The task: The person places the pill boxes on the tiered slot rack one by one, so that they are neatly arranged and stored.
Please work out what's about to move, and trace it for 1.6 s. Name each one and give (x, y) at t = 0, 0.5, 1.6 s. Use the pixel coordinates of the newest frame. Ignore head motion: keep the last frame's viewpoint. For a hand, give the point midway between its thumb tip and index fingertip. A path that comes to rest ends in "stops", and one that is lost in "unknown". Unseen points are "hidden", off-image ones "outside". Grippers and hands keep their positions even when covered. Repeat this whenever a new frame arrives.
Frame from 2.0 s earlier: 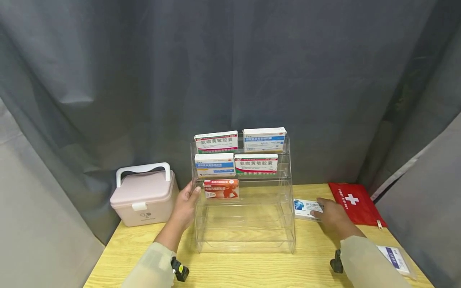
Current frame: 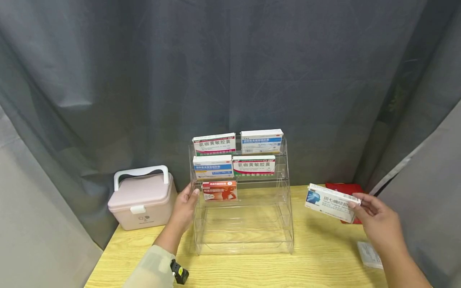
white pill box with blue head graphic: (333, 202) (269, 179) hidden
right hand: (349, 198) (293, 174) unknown

